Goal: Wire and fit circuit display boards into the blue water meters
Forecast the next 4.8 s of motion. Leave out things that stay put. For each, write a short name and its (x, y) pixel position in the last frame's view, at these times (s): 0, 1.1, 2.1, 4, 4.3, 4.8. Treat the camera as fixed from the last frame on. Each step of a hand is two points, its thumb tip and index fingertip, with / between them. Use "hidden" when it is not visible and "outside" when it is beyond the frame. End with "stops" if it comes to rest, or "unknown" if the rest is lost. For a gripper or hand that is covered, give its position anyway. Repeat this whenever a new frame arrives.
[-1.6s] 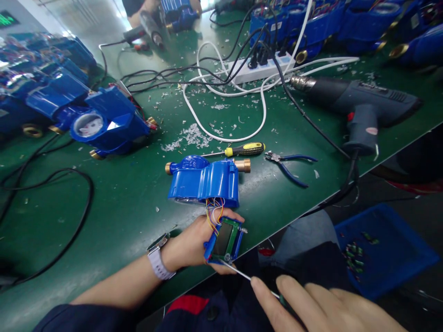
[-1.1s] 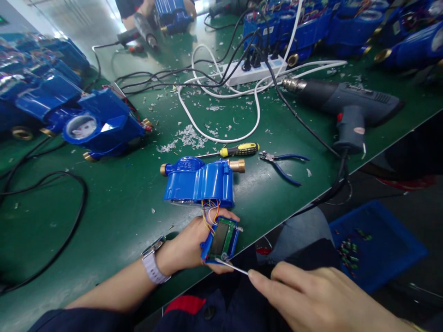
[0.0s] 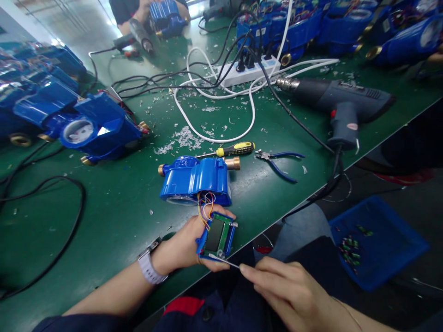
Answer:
green-handled screwdriver: (246, 269) hidden (249, 262) (267, 168) stops
left hand: (229, 272)/(229, 217) (229, 262)/(230, 215) (226, 276)/(229, 213) (303, 321)/(296, 323) outside/(224, 294) (162, 250)/(135, 231)
right hand: (261, 283)/(237, 269) (237, 280)/(205, 255) (278, 269)/(250, 267) outside/(244, 329) (268, 256)/(254, 257) (268, 223)/(258, 215)

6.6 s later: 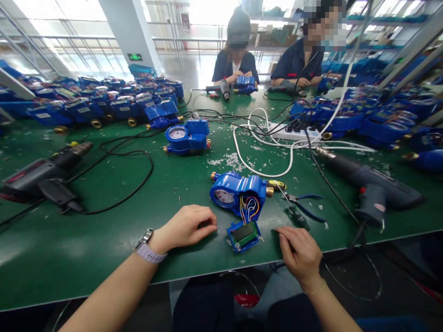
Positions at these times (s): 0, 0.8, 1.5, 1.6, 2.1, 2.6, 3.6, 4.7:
left hand: (215, 226)/(213, 228) (229, 244)/(224, 244) (225, 250)/(224, 238) (222, 248)/(224, 238) (228, 250)/(225, 250) (230, 250)/(227, 246) (215, 219)/(215, 217) (191, 190)/(191, 191)
right hand: (282, 234)/(276, 230) (258, 266)/(251, 259) (241, 258)/(231, 252) (241, 258)/(230, 251) (247, 267)/(236, 265) (245, 264)/(236, 264) (244, 268)/(238, 270) (237, 287)/(227, 287)

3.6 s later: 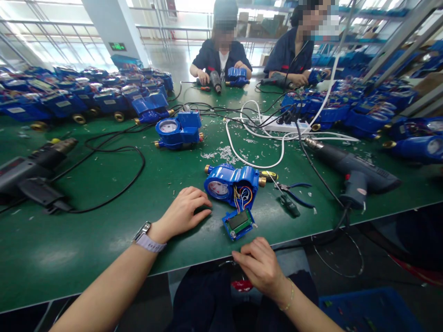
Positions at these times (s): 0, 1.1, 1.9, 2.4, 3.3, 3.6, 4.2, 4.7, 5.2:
display circuit board in blue cover: (238, 224) (238, 224) (249, 217) stops
left hand: (211, 210)/(211, 208) (185, 184)/(186, 185) (193, 193)/(195, 191) (195, 195)/(196, 190) (227, 249)/(227, 218) (201, 236)/(200, 214) (206, 212)/(195, 193) (209, 198)/(199, 181) (255, 275)/(253, 235)
right hand: (240, 254)/(234, 256) (233, 271)/(224, 273) (237, 250)/(231, 253) (233, 271)/(226, 274) (252, 286)/(241, 287) (269, 282)/(262, 286) (296, 254)/(295, 255) (286, 226)/(281, 225) (274, 216)/(268, 204)

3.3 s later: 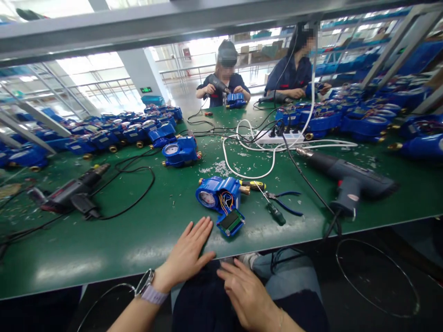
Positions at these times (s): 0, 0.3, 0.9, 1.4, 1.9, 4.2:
blue water meter body: (219, 194) (219, 194) (219, 194) (219, 194) (219, 194) (209, 195)
left hand: (213, 254)/(215, 224) (190, 240)/(191, 220) (200, 221)/(192, 204) (203, 208)/(196, 193) (238, 280)/(236, 240) (189, 184)/(193, 179)
right hand: (231, 288)/(220, 287) (249, 287)/(242, 290) (271, 258)/(268, 258) (266, 232)/(262, 231) (259, 224)/(255, 212) unknown

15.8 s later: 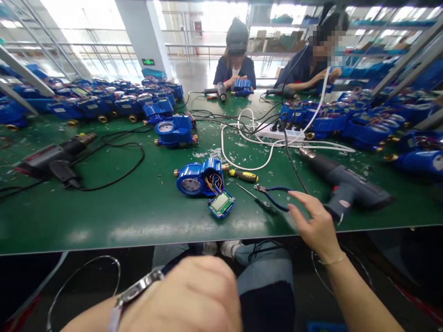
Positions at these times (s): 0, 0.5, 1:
green-handled screwdriver: (258, 200) (261, 199) (249, 221)
left hand: outside/(212, 286) (183, 250)/(193, 235) (215, 219)/(220, 190)
right hand: (290, 204)/(289, 193) (267, 205)/(261, 197) (253, 226)/(248, 217)

